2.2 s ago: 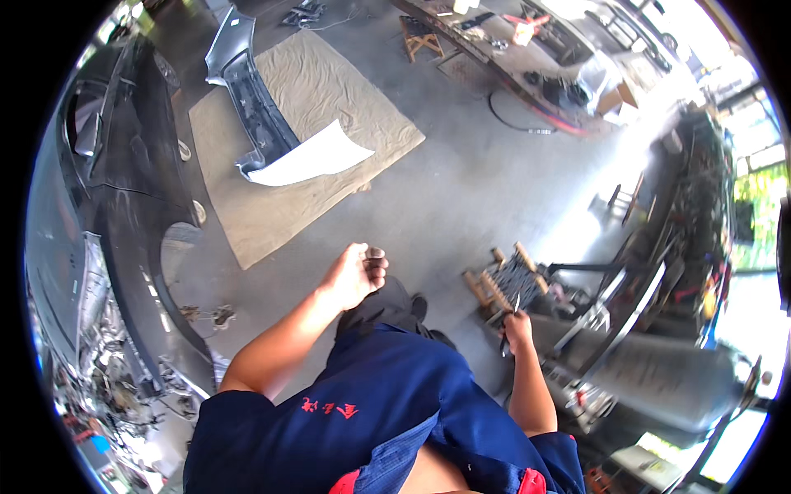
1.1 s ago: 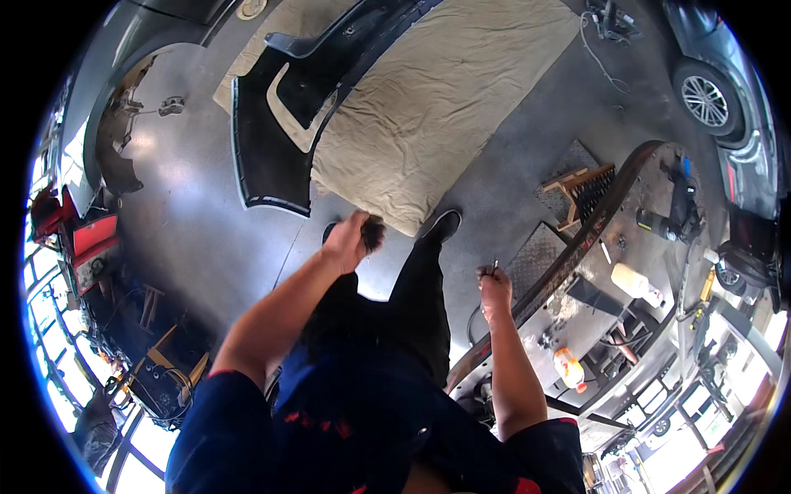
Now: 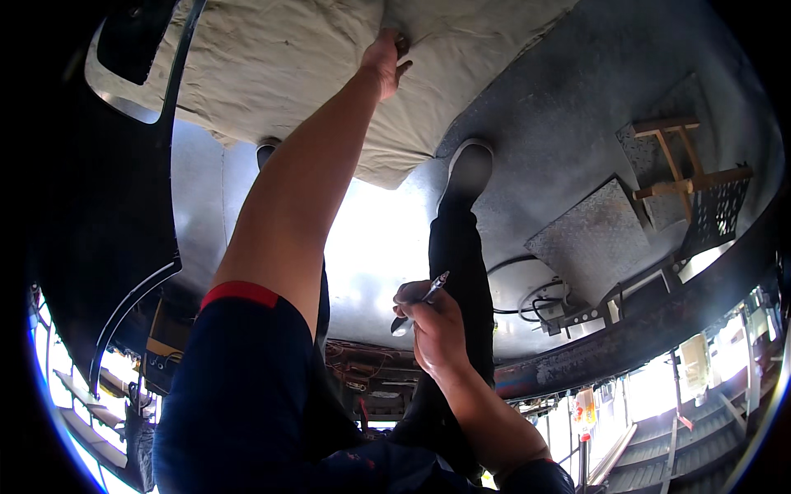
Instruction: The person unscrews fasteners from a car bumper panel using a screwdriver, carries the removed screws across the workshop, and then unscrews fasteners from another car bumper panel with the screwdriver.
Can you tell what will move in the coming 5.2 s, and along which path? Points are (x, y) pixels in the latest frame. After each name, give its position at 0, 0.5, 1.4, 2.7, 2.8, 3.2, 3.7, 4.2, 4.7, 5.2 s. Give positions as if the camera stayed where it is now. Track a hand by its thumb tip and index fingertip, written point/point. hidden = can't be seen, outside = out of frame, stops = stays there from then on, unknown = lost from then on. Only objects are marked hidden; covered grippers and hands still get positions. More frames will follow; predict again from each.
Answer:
black-handled screwdriver: (420, 304) (393, 248) (516, 281) (67, 334) (63, 335) hidden hidden hidden hidden hidden
left hand: (396, 29)/(405, 34) (331, 107)/(341, 109) (335, 393)/(344, 390) (160, 355)/(164, 353) (143, 350)/(147, 347) (81, 328)/(81, 324) unknown
right hand: (405, 305)/(404, 297) (387, 236)/(384, 226) (495, 288)/(502, 281) (70, 337)/(71, 336) (67, 339)/(67, 336) (47, 320)/(48, 318) unknown

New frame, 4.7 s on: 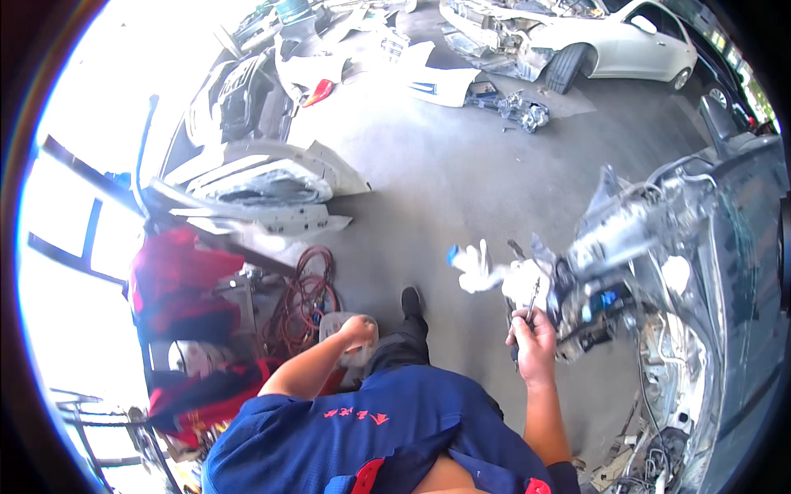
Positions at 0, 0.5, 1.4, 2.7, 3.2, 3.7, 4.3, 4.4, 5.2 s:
black-handled screwdriver: (526, 321) (496, 193) (409, 37) (359, 1) (336, 5) (321, 7) (312, 24) (312, 25) (311, 73)
left hand: (371, 326)/(371, 325) (379, 147)/(380, 149) (333, 98)/(335, 104) (314, 28)/(316, 30) (334, 34)/(336, 37) (346, 27)/(349, 29) (336, 33)/(338, 34) (335, 35)/(337, 35) (318, 82)/(319, 85)
right hand: (515, 320)/(514, 318) (491, 191)/(489, 192) (406, 38)/(406, 40) (358, 0)/(360, 2) (337, 3)/(337, 5) (322, 4)/(320, 8) (313, 22)/(312, 25) (313, 23)/(313, 27) (312, 73)/(313, 74)

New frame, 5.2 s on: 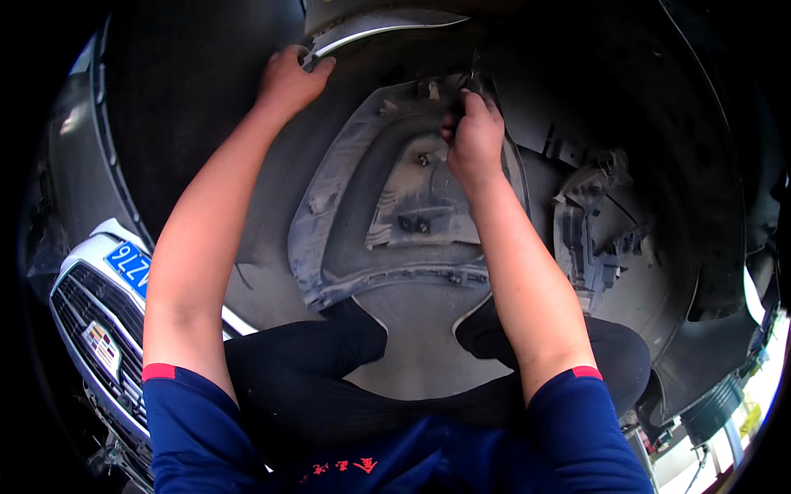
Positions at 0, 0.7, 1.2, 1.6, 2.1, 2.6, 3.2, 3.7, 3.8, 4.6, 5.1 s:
black-handled screwdriver: (472, 86) (514, 80) (514, 92) (518, 81) (463, 81) (488, 78) (489, 79) (472, 87) (473, 85) (493, 73) (490, 75)
left hand: (329, 57)/(304, 51) (334, 51)/(307, 53) (336, 35)/(307, 42) (335, 35)/(309, 56) (328, 35)/(312, 54) (323, 39)/(312, 54) (327, 40)/(315, 56) (323, 41)/(311, 59) (324, 42)/(313, 59) stops
right hand: (464, 92)/(455, 90) (508, 89)/(524, 81) (507, 104)/(511, 93) (507, 79)/(505, 70) (471, 82)/(462, 72) (476, 78)/(476, 71) (479, 79)/(479, 71) (487, 80)/(481, 72) (485, 80)/(480, 70) (482, 72)/(476, 66) (479, 73)/(475, 75)

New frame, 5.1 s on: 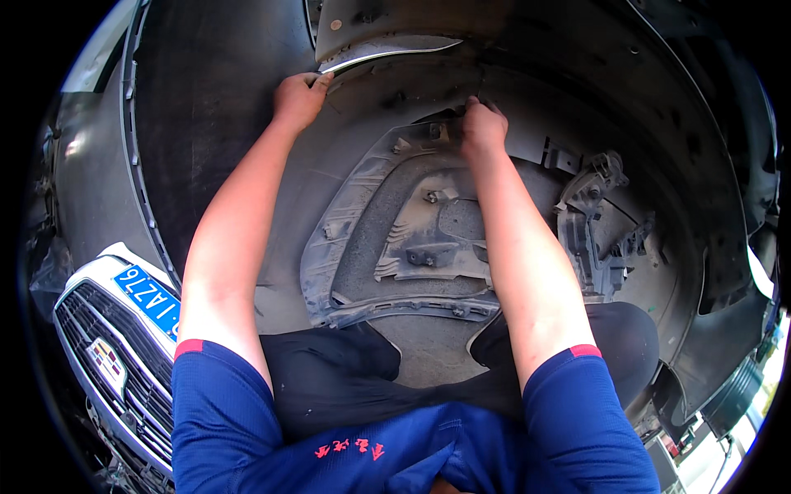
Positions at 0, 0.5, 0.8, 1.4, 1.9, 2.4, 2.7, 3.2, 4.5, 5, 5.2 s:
black-handled screwdriver: (481, 96) (468, 98) (459, 111) (470, 113) (461, 115) (453, 111) (455, 114) (451, 114) (447, 112) (445, 111) (455, 115)
left hand: (330, 75)/(320, 89) (331, 76)/(319, 90) (334, 85)/(321, 85) (479, 128)/(454, 114) (453, 113)/(469, 126) (450, 113)/(460, 123) (455, 115)/(443, 118) (462, 120)/(444, 114) (457, 108)/(442, 110) (450, 105)/(444, 111) (449, 105)/(452, 118)
right hand: (470, 95)/(466, 98) (466, 91)/(463, 92) (462, 93)/(462, 95) (460, 97)/(468, 108) (464, 96)/(467, 100) (459, 96)/(459, 101) (459, 97)/(459, 101) (453, 95)/(454, 98) (453, 96)/(451, 101) (448, 94)/(446, 104) (457, 93)/(452, 101)

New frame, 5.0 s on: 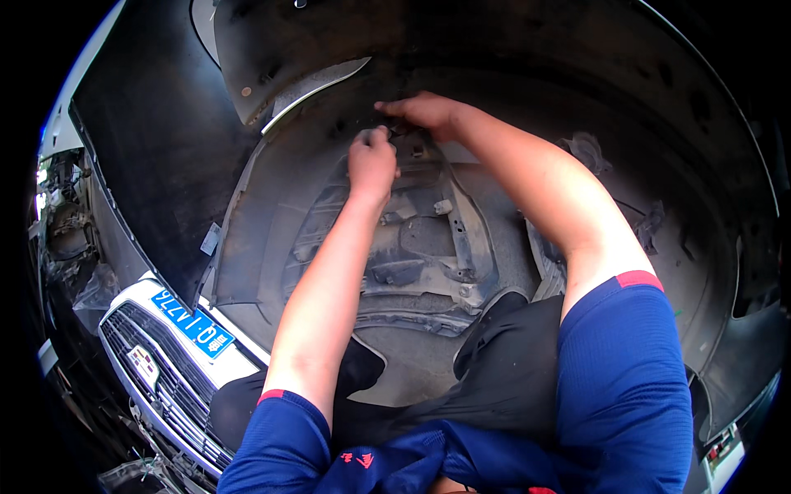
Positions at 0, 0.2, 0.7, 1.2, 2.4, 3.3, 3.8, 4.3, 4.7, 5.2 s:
black-handled screwdriver: (383, 131) (395, 132) (389, 133) (381, 135) (395, 143) (479, 473) (658, 468) (735, 346) (742, 339) (733, 322)
left hand: (382, 125)/(384, 130) (384, 124)/(394, 135) (380, 125)/(395, 134) (374, 123)/(381, 131) (394, 138)/(402, 148) (512, 484)/(539, 455) (672, 466)/(671, 446) (689, 363)/(688, 352) (727, 377)/(730, 366) (726, 377)/(732, 372)
right hand: (381, 113)/(389, 121) (390, 110)/(394, 117) (393, 114)/(395, 115) (390, 116)/(391, 120) (386, 87)/(394, 91) outside outside/(662, 478) (731, 369)/(721, 361) (741, 355)/(733, 355) (732, 332)/(729, 325)

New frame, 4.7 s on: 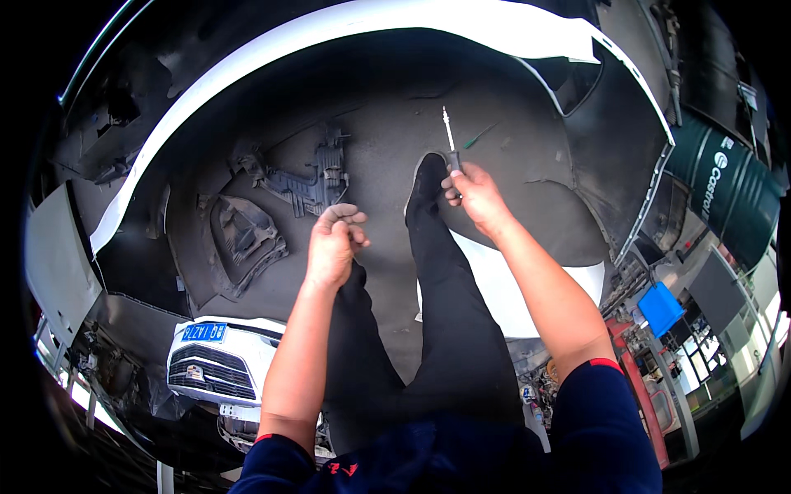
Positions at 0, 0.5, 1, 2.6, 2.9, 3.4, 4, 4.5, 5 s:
black-handled screwdriver: (454, 153) (495, 128) (472, 80) (470, 75) (465, 72) (459, 66) (471, 73) (460, 78) (457, 74)
left hand: (349, 222)/(358, 209) (441, 202)/(449, 193) (451, 95)/(460, 95) (408, 53)/(404, 47) (406, 50)/(404, 44) (422, 52)/(419, 39) (420, 59)/(411, 48) (433, 56)/(426, 48) (435, 59)/(429, 54)
right hand: (456, 171)/(450, 174) (497, 138)/(489, 134) (473, 82)/(469, 80) (466, 74)/(464, 68) (464, 73)/(465, 66) (455, 70)/(460, 66) (473, 71)/(466, 70) (472, 73)/(464, 69) (462, 73)/(455, 70)

